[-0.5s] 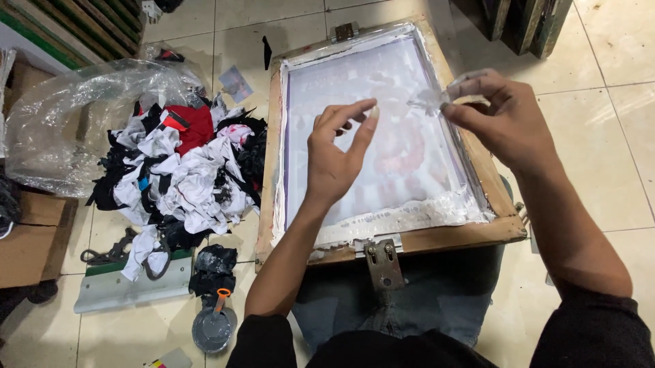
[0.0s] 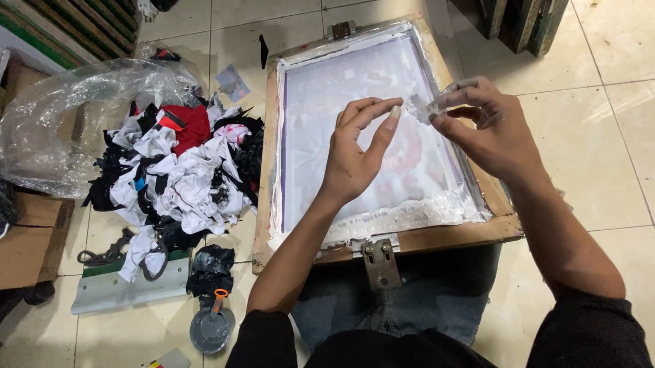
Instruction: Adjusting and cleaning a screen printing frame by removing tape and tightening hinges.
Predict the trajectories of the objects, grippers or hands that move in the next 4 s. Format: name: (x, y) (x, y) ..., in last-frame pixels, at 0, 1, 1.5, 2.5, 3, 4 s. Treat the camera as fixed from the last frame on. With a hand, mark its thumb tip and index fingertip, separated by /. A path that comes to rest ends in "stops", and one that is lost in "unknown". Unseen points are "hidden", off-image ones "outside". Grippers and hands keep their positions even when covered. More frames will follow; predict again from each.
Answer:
small piece of clear tape: (421, 107) (424, 103) (421, 109) (415, 120) (422, 111) (413, 123)
left hand: (393, 118)/(400, 101) (410, 139)/(413, 106) (393, 146)/(415, 110) (389, 135)/(405, 106) (396, 143)/(413, 106) (402, 126)/(403, 119)
right hand: (433, 119)/(434, 106) (429, 110)/(435, 93) (425, 132)/(424, 102) (422, 127)/(422, 107) (425, 117)/(429, 94) (414, 132)/(418, 110)

